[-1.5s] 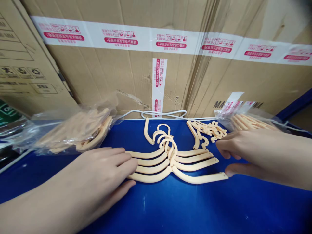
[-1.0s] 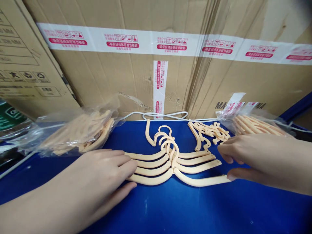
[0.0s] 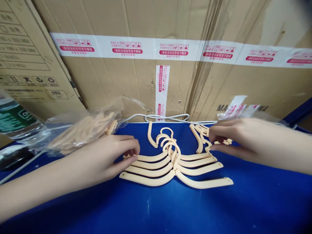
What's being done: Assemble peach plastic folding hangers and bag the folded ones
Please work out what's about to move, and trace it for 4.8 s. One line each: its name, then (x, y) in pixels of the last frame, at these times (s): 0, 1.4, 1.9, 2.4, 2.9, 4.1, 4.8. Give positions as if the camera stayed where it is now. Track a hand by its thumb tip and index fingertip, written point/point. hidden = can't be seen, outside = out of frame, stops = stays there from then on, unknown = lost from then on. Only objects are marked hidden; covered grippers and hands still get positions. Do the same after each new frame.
peach plastic hanger arm: (150, 136) (150, 130) (152, 136) (137, 151) (136, 169) (149, 160) (141, 150)
peach plastic hanger hook: hidden (173, 125) (178, 123) (197, 127) (186, 140) (186, 155) (171, 139)
left hand: (136, 156)/(134, 162) (149, 137)/(154, 142) (159, 151)/(157, 132) (159, 159)/(148, 156) (160, 168)/(156, 172) (171, 181)/(162, 166) (166, 168)/(155, 157)
right hand: (213, 146)/(218, 148) (187, 121)/(181, 122) (192, 128)/(190, 128) (181, 145)/(181, 145) (175, 163)/(175, 164) (174, 184)/(172, 185) (205, 142)/(201, 150)

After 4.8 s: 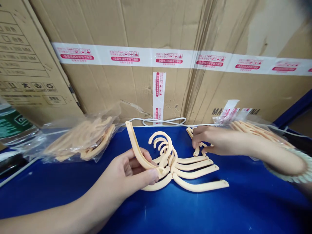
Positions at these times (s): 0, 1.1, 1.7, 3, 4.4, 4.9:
peach plastic hanger arm: (139, 155) (134, 150) (135, 150) (139, 155) (142, 160) (135, 163)
peach plastic hanger hook: (168, 143) (163, 140) (163, 142) (170, 157) (177, 155) (186, 154)
peach plastic hanger arm: (195, 141) (181, 133) (181, 143) (193, 152) (196, 154) (195, 160)
left hand: (163, 172)/(152, 161) (161, 169)/(149, 158) (161, 168)/(149, 158) (166, 177)/(154, 164) (165, 182)/(155, 167) (166, 181)/(149, 174)
right hand: (202, 145)/(198, 153) (192, 123)/(188, 125) (190, 141)/(193, 149) (172, 179)/(176, 170) (171, 188)/(177, 177) (169, 200)/(171, 182)

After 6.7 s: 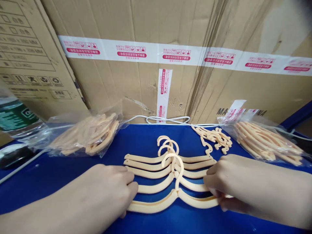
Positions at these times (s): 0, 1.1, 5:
peach plastic hanger arm: (149, 208) (157, 177) (154, 159)
peach plastic hanger hook: (178, 164) (178, 147) (167, 134)
peach plastic hanger arm: (200, 203) (192, 163) (192, 163)
right hand: (226, 196)/(224, 203) (201, 132)/(216, 136) unknown

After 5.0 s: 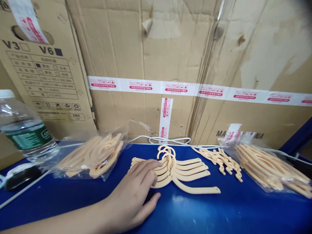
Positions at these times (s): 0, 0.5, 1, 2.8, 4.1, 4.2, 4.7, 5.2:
peach plastic hanger arm: (157, 185) (157, 185) (157, 185) (150, 180) (150, 171) (150, 172) (150, 175) (152, 177)
peach plastic hanger hook: (172, 158) (172, 158) (172, 158) (170, 153) (157, 169) (156, 170) (157, 172) (160, 175)
peach plastic hanger arm: (196, 190) (196, 190) (196, 190) (188, 205) (185, 178) stops
small peach hanger end clip: hidden hidden hidden (213, 133) (211, 161) (212, 161) (218, 163) (222, 164)
left hand: (154, 191)/(156, 191) (155, 195)/(158, 191) (160, 227)/(164, 180) (146, 182)/(149, 182) (147, 175)/(149, 172) (146, 176)/(149, 173) (146, 178)/(151, 175) (146, 180)/(151, 178)

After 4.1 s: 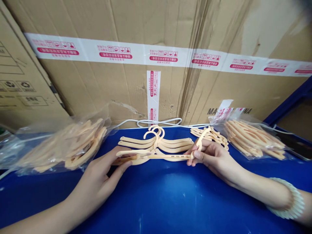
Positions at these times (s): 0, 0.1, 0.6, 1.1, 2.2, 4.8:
peach plastic hanger arm: (134, 156) (134, 158) (135, 160) (138, 162) (132, 163) hidden
peach plastic hanger hook: (142, 153) (142, 154) (143, 156) (146, 159) (146, 145) (159, 168)
peach plastic hanger arm: (175, 157) (174, 158) (176, 158) (177, 158) (174, 160) (182, 225)
small peach hanger end clip: (201, 138) (203, 138) (208, 140) (212, 141) (211, 144) hidden
left hand: (132, 160)/(135, 157) (131, 161)/(135, 157) (132, 163)/(138, 159) (131, 165)/(138, 163) (130, 166)/(139, 163) (131, 215)/(142, 212)
right hand: (192, 152)/(194, 153) (192, 152)/(194, 154) (193, 151)/(197, 154) (195, 151)/(200, 155) (192, 156)/(198, 161) unknown

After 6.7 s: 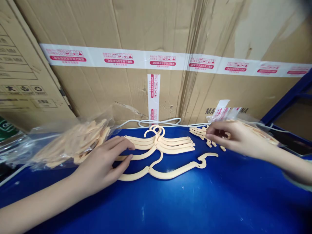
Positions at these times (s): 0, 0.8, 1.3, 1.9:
peach folding hanger: (156, 147) (156, 146) (157, 138) (155, 137)
right hand: (206, 137)/(210, 141) (208, 132)/(205, 134) (210, 132)/(210, 133) (207, 128)/(215, 130)

